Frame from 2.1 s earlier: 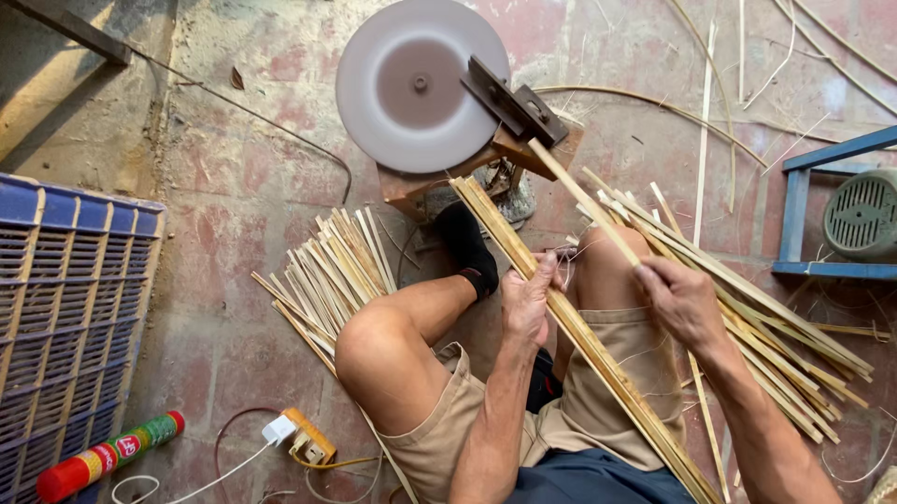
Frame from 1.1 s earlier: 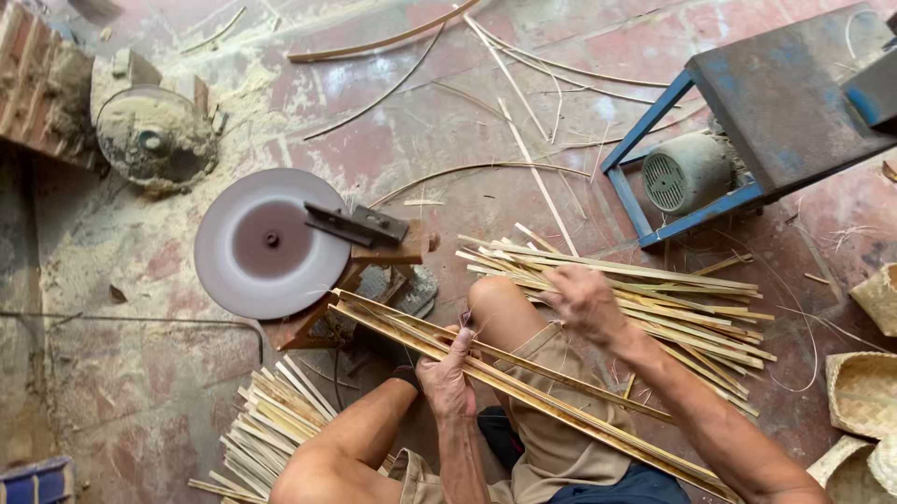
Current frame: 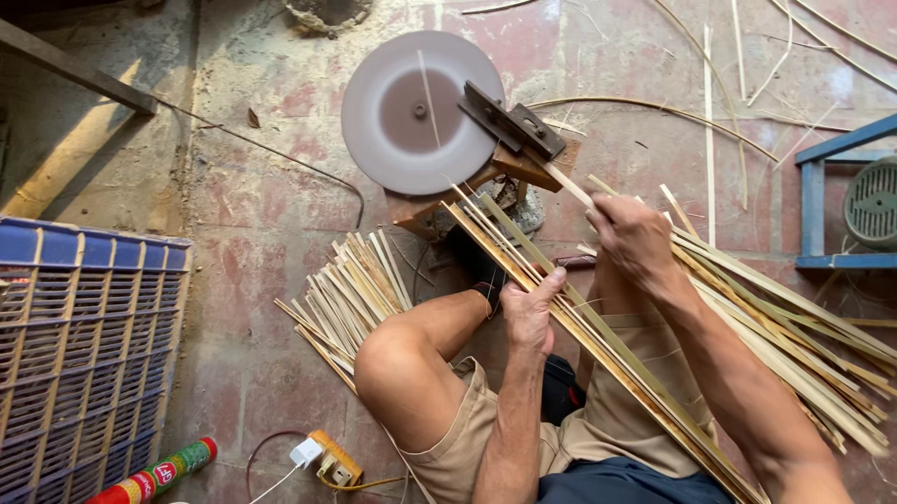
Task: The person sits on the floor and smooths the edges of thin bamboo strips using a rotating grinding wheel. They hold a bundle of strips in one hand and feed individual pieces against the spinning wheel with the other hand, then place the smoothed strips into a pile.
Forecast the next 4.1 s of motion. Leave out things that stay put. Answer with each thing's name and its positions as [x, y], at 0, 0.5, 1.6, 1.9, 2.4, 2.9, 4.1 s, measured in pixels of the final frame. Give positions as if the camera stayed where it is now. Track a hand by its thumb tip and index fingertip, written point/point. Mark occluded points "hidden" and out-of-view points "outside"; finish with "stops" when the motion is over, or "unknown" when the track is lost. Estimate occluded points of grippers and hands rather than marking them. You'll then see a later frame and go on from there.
thin bamboo strip: [652, 252] [672, 261] hidden hidden hidden hidden hidden
thin bamboo strip: hidden hidden [662, 255] [603, 221] hidden hidden hidden
thin bamboo strip: hidden hidden hidden hidden [601, 315] [668, 282] hidden
left hand: [560, 273]/[549, 265] [552, 267]/[543, 265] [548, 264]/[547, 261] [552, 265]/[549, 259] [556, 264]/[553, 254] [555, 266]/[551, 257] [547, 259]/[554, 261]
right hand: [590, 211]/[594, 207] [615, 228]/[615, 213] [610, 215]/[620, 224] [553, 170]/[568, 184] [661, 289]/[667, 272] [633, 247]/[623, 234] [628, 294]/[627, 283]

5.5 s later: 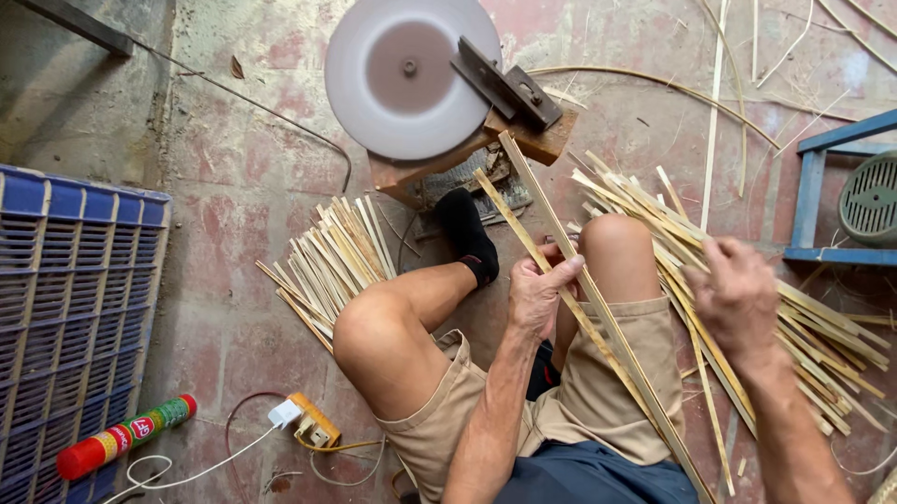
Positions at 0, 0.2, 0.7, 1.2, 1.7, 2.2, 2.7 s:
bundle of bamboo strips: [600, 325] [591, 323] [584, 334] [582, 333] [579, 328] [588, 331] [590, 310]
thin bamboo strip: [603, 308] [602, 309] [636, 312] [634, 232] [721, 279] hidden hidden
thin bamboo strip: hidden hidden [602, 317] [604, 322] [608, 316] [672, 286] [607, 207]
left hand: [575, 263]/[572, 249] [577, 262]/[572, 246] [562, 261]/[559, 264] [551, 250]/[554, 249] [554, 250]/[555, 248] [553, 247]/[553, 242] [560, 251]/[561, 242]
right hand: [688, 273]/[706, 245] [590, 300]/[593, 284] [617, 299]/[613, 294] [586, 180]/[582, 171] [673, 238]/[669, 224] [630, 242]/[626, 233] [565, 163]/[568, 167]

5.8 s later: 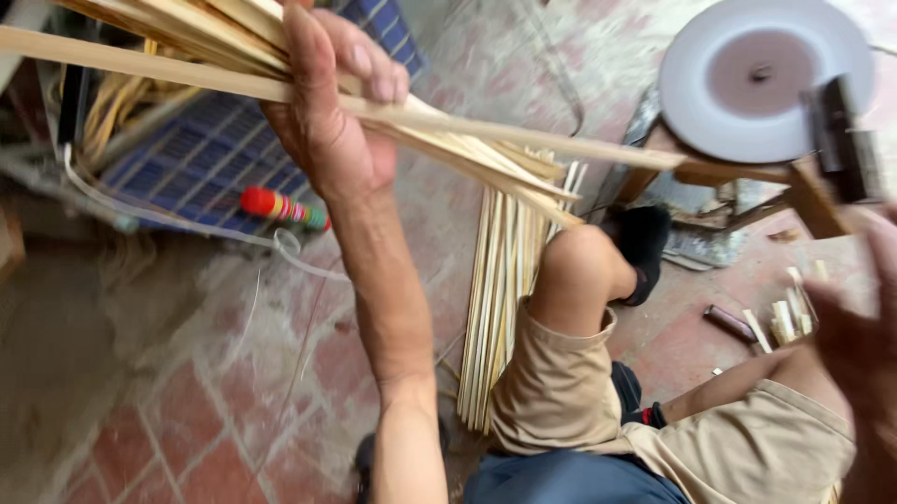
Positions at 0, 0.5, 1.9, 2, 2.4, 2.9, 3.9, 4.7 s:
thick bundle of bamboo strips: [308, 77] [702, 265] [741, 354] [748, 349] [733, 369] [737, 369] [729, 376] [740, 382]
thin bamboo strip: hidden hidden hidden hidden [767, 377] [851, 362] hidden hidden
thin bamboo strip: hidden hidden hidden hidden hidden hidden [786, 361] [838, 378]
left hand: [323, 50]/[347, 46] [713, 210]/[723, 177] [737, 288]/[736, 264] [742, 294]/[744, 268] [756, 301]/[739, 294] [743, 302]/[736, 291] [745, 305]/[738, 300] [762, 319]/[757, 313]
right hand: [730, 300]/[837, 210] [728, 432]/[741, 378] [864, 342]/[870, 328] [890, 391]/outside [771, 352]/[764, 351] [833, 283]/[825, 288] [789, 367]/[777, 363] [824, 306]/[817, 306]

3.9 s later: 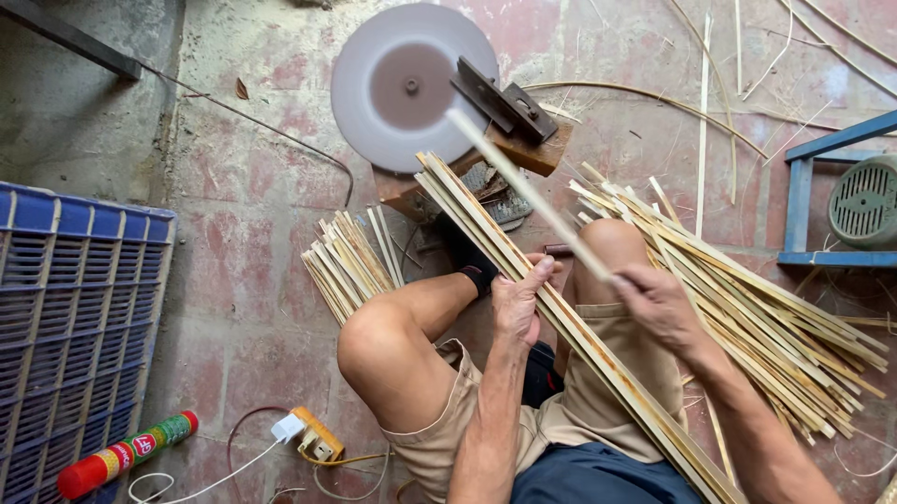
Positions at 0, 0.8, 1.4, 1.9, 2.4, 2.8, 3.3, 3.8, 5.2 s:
thin bamboo strip: [610, 280] [653, 265] hidden hidden hidden hidden hidden hidden hidden
thin bamboo strip: hidden hidden [590, 312] [591, 310] [641, 276] [663, 261] [674, 275] hidden hidden
right hand: [614, 285]/[607, 284] [605, 217]/[605, 216] [578, 296]/[574, 286] [582, 292]/[576, 295] [621, 271]/[616, 249] [600, 213]/[597, 197] [613, 225]/[608, 203] [604, 295]/[601, 280] [647, 307]/[650, 286]

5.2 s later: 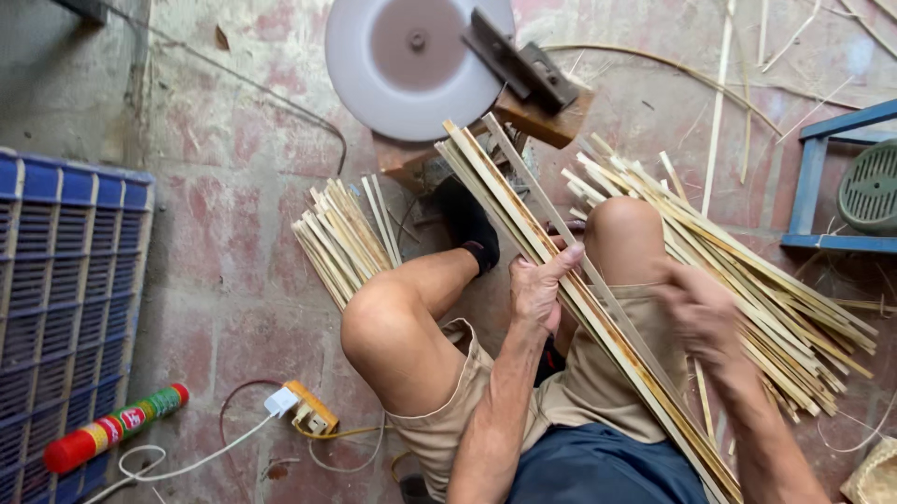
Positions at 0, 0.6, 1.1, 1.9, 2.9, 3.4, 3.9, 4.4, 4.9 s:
thick bundle of bamboo strips: [589, 308] [592, 317] [586, 311] [599, 311] [598, 324] [596, 317] [601, 312] [596, 323] [597, 323]
thin bamboo strip: [605, 294] [650, 236] [736, 273] hidden hidden hidden hidden hidden hidden
thin bamboo strip: hidden hidden [606, 296] [645, 220] hidden hidden hidden hidden hidden
thin bamboo strip: hidden hidden hidden hidden [683, 281] [625, 208] hidden hidden hidden
right hand: [659, 295]/[663, 274] [593, 176]/[587, 166] [686, 241]/[686, 221] [598, 179]/[601, 172] [659, 255]/[658, 246] [581, 167]/[578, 160] [634, 286]/[638, 274] [617, 200]/[614, 197] [614, 195]/[612, 191]

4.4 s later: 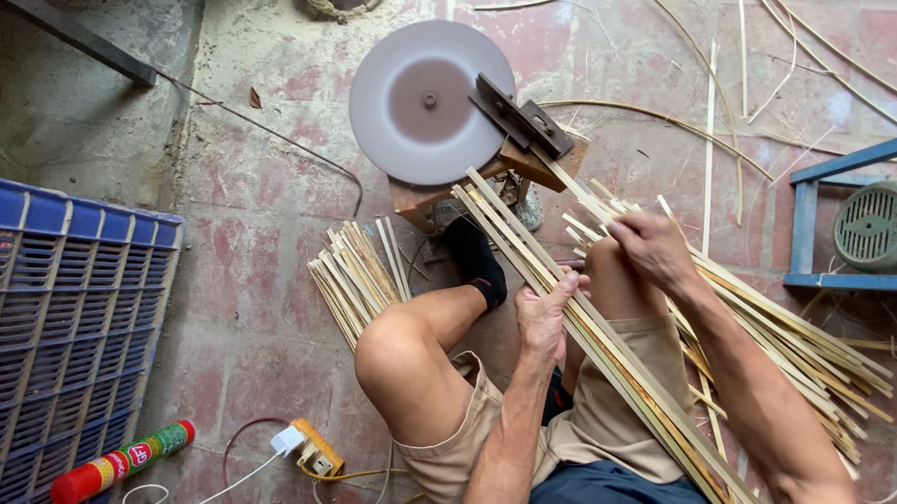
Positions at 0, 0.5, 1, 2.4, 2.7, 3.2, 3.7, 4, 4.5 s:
thin bamboo strip: hidden hidden hidden [662, 315] [678, 283] [708, 292] hidden hidden hidden
thin bamboo strip: hidden hidden hidden [611, 323] [617, 334] [615, 329] [661, 304] [690, 285] [669, 268]
right hand: [615, 227]/[612, 224] [612, 222]/[611, 219] [630, 297]/[625, 290] [650, 298]/[645, 296] [622, 229]/[618, 225] [643, 236]/[638, 236] [634, 289]/[632, 272] [617, 233]/[624, 225] [599, 218]/[606, 214]

